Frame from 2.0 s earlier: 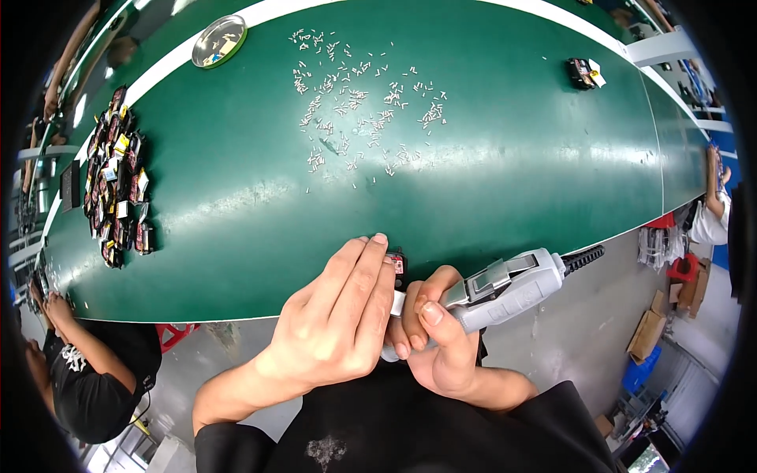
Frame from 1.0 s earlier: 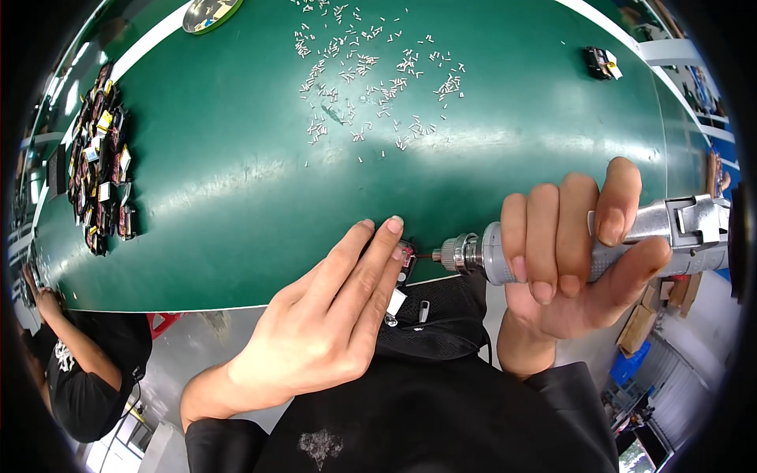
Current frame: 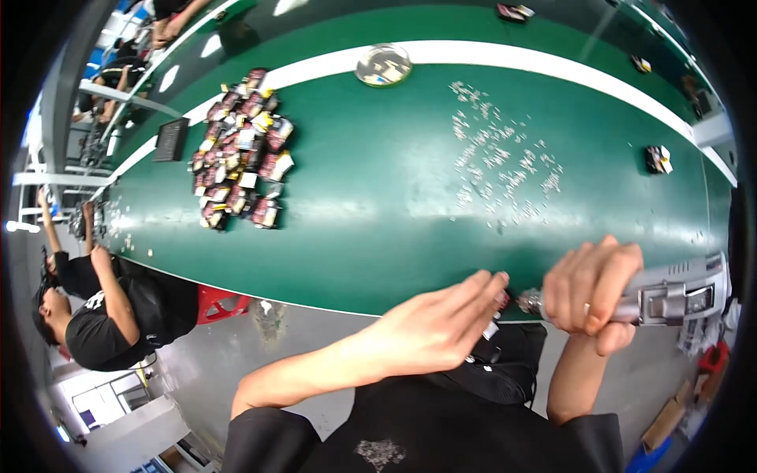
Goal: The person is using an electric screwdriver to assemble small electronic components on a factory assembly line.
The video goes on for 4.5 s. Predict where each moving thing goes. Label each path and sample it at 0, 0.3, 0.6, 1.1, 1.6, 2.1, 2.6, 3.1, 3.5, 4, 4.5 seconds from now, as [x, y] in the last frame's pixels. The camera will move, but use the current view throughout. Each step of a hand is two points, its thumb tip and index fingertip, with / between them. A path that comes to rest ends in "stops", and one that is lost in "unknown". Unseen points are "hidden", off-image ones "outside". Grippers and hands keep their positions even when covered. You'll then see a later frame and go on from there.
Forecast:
silver electric screwdriver: [633, 298] [651, 295] [627, 285] [622, 278] [626, 278] [644, 288] [636, 311] [642, 310] [642, 296] [599, 287] [596, 289]
black electronic module with white tag: [499, 305] [289, 187] [245, 150] hidden hidden hidden hidden hidden hidden hidden hidden
black electronic module with yellow-white tag: [515, 13] [515, 13] [515, 13] [515, 13] [515, 13] [515, 13] [515, 13] [515, 13] [515, 13] [515, 13] outside
left hand: [466, 322]/[494, 294] [277, 212]/[278, 172] [248, 164]/[236, 132] [446, 133]/[452, 116] [432, 130]/[430, 124] [484, 269]/[476, 271] [514, 303]/[515, 316] [518, 304]/[515, 312] [502, 262]/[509, 249] [403, 21]/[391, 9] [408, 12]/outside
right hand: [600, 357]/[602, 318] [657, 303]/[640, 296] [625, 294]/[609, 290] [623, 277]/[608, 284] [623, 280]/[608, 286] [664, 271]/[653, 275] [694, 294]/[679, 300] [692, 293]/[675, 300] [684, 275]/[670, 282] [600, 278]/[589, 278] [597, 277]/[588, 278]

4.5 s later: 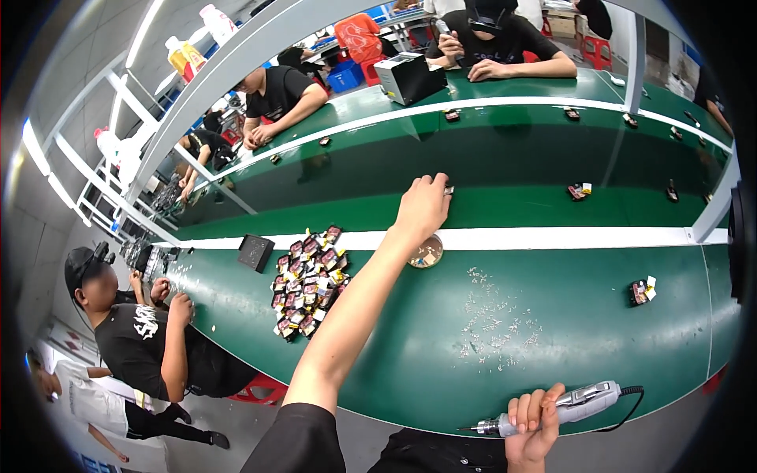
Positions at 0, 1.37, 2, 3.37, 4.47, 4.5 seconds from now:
silver electric screwdriver: [554, 409] [522, 437] [541, 406] [576, 418] [566, 408] [566, 408]
black electronic module with yellow-white tag: [446, 190] [477, 416] [481, 425] [378, 367] hidden hidden
left hand: [445, 197]/[444, 181] [457, 426]/[467, 409] [453, 431]/[468, 414] [373, 381]/[385, 360] [457, 394]/[465, 392] [457, 394]/[464, 392]
right hand: [553, 400]/[549, 402] [488, 434]/[492, 437] [572, 409]/[552, 404] [581, 438]/[575, 424] [566, 404]/[557, 408] [567, 403]/[558, 408]

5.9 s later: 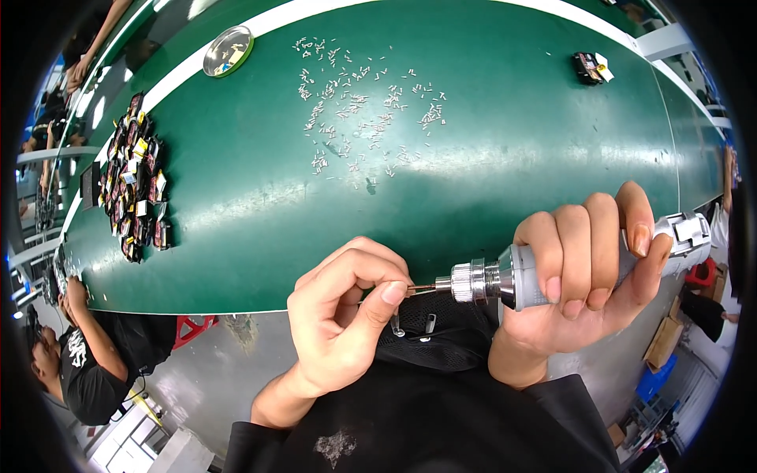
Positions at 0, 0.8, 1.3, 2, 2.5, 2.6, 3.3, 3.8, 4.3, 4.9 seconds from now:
silver electric screwdriver: [580, 265] [642, 258] [633, 265] [600, 267] [575, 284] [562, 291] [551, 285] [635, 234] [629, 230] [633, 257]
black electronic module with pink label and tag: [589, 69] [589, 69] [557, 110] [505, 213] [495, 221] [490, 231] [488, 246] [487, 253] [495, 256] [473, 254]
left hand: [402, 284]/[400, 286] [582, 115]/[590, 74] [525, 105]/[565, 91] [484, 233]/[504, 195] [462, 239]/[489, 201] [457, 250]/[486, 210] [456, 277]/[480, 238] [446, 274]/[471, 241] [453, 273]/[476, 242] [429, 289]/[455, 252]
right hand: [671, 232]/[640, 248] [661, 242]/[647, 245] [647, 251]/[632, 260] [619, 250]/[602, 261] [573, 278]/[562, 288] [552, 289]/[544, 298] [524, 287]/[521, 294] [706, 248]/[666, 228] [689, 230]/[639, 218] [661, 305]/[648, 272]

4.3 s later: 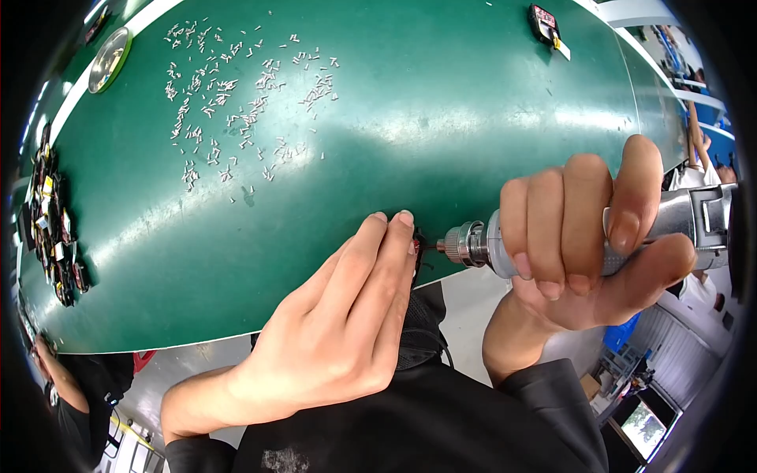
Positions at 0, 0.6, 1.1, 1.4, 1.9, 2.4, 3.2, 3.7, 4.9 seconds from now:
silver electric screwdriver: [603, 236] [607, 276] [511, 221] [505, 226] [525, 227] [546, 229] [529, 291] [526, 266] [489, 214]
black electronic module with pink label and tag: [415, 255] [368, 265] [38, 234] hidden hidden hidden hidden hidden hidden
black electronic module with pink label: [97, 24] [97, 24] [97, 24] [97, 24] [97, 24] [97, 24] [97, 24] [97, 24] [65, 91]
left hand: [365, 280]/[386, 243] [338, 301]/[359, 258] [55, 233]/[38, 211] [158, 110]/[153, 80] [170, 87]/[176, 69] [216, 238]/[217, 226] [286, 312]/[295, 313] [316, 295]/[317, 291] [70, 99]/[63, 83]
right hand: [695, 245]/[621, 220] [644, 351]/[627, 293] [546, 198]/[516, 212] [537, 211]/[505, 223] [533, 229]/[502, 240] [601, 210]/[560, 229] [680, 243]/[636, 272] [652, 215]/[608, 244] [509, 182]/[482, 201]

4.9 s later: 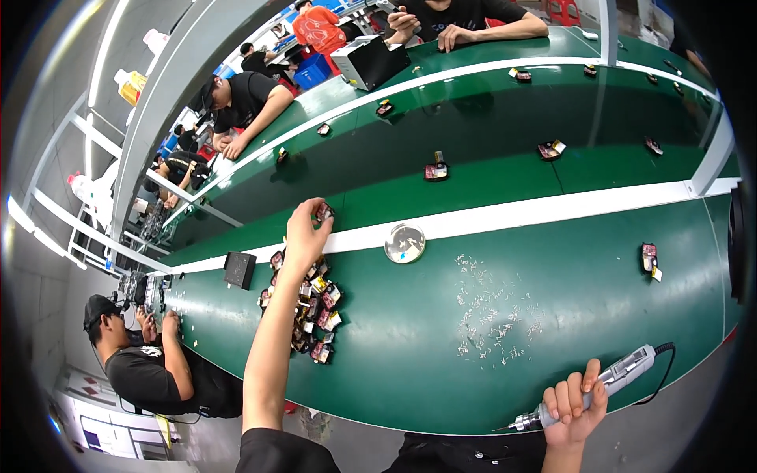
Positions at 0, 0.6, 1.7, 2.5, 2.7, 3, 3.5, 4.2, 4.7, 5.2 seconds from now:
silver electric screwdriver: [589, 391] [575, 401] [534, 433] [536, 404] [531, 401] [516, 405] [556, 410] [584, 389] [588, 392] [588, 406]
black electronic module with pink label: [323, 214] [459, 379] hidden [478, 415] [478, 414] [480, 415] [448, 404] hidden hidden hidden
left hand: [327, 223]/[320, 205] [446, 403]/[454, 371] [470, 436]/[473, 410] [457, 425]/[466, 409] [457, 425]/[466, 408] [457, 433]/[468, 413] [427, 417]/[442, 396] [442, 292]/[447, 279] [447, 322]/[447, 323] [474, 412]/[477, 413]
right hand: [601, 376]/[588, 385] [597, 382]/[586, 389] [543, 418]/[533, 424] [571, 401]/[543, 399] [554, 403]/[536, 398] [488, 426]/[510, 405] [558, 444]/[547, 419] [587, 375]/[577, 384] [597, 379]/[585, 386] [637, 378]/[614, 391]

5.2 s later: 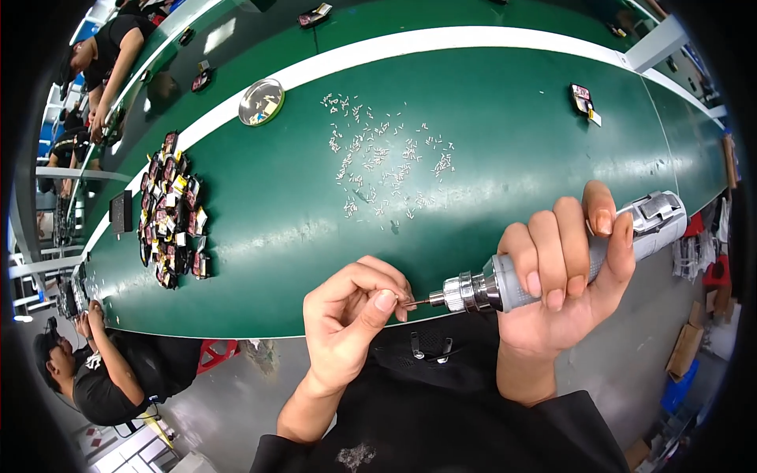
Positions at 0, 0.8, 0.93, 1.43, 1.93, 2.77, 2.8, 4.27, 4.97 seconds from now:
silver electric screwdriver: [568, 260] [556, 258] [558, 261] [555, 237] [533, 240] [528, 239] [522, 241] [466, 237] [446, 245]
black electronic module with yellow ribbon: [202, 78] [202, 78] [202, 78] [202, 78] [202, 78] [297, 260] [303, 263] [345, 278] [343, 279]
left hand: [392, 295]/[398, 295] [402, 304]/[405, 304] [407, 298]/[405, 297] [411, 284]/[415, 276] [168, 115]/[157, 114] [337, 294]/[330, 253] [343, 298]/[338, 258] [374, 312]/[379, 280] [378, 310]/[380, 283]
right hand: [631, 216]/[606, 232] [628, 212]/[603, 226] [629, 219]/[601, 234] [606, 189]/[583, 208] [555, 207]/[541, 222] [549, 213]/[536, 226] [545, 209]/[533, 223] [543, 183]/[471, 207] [487, 210]/[459, 232]

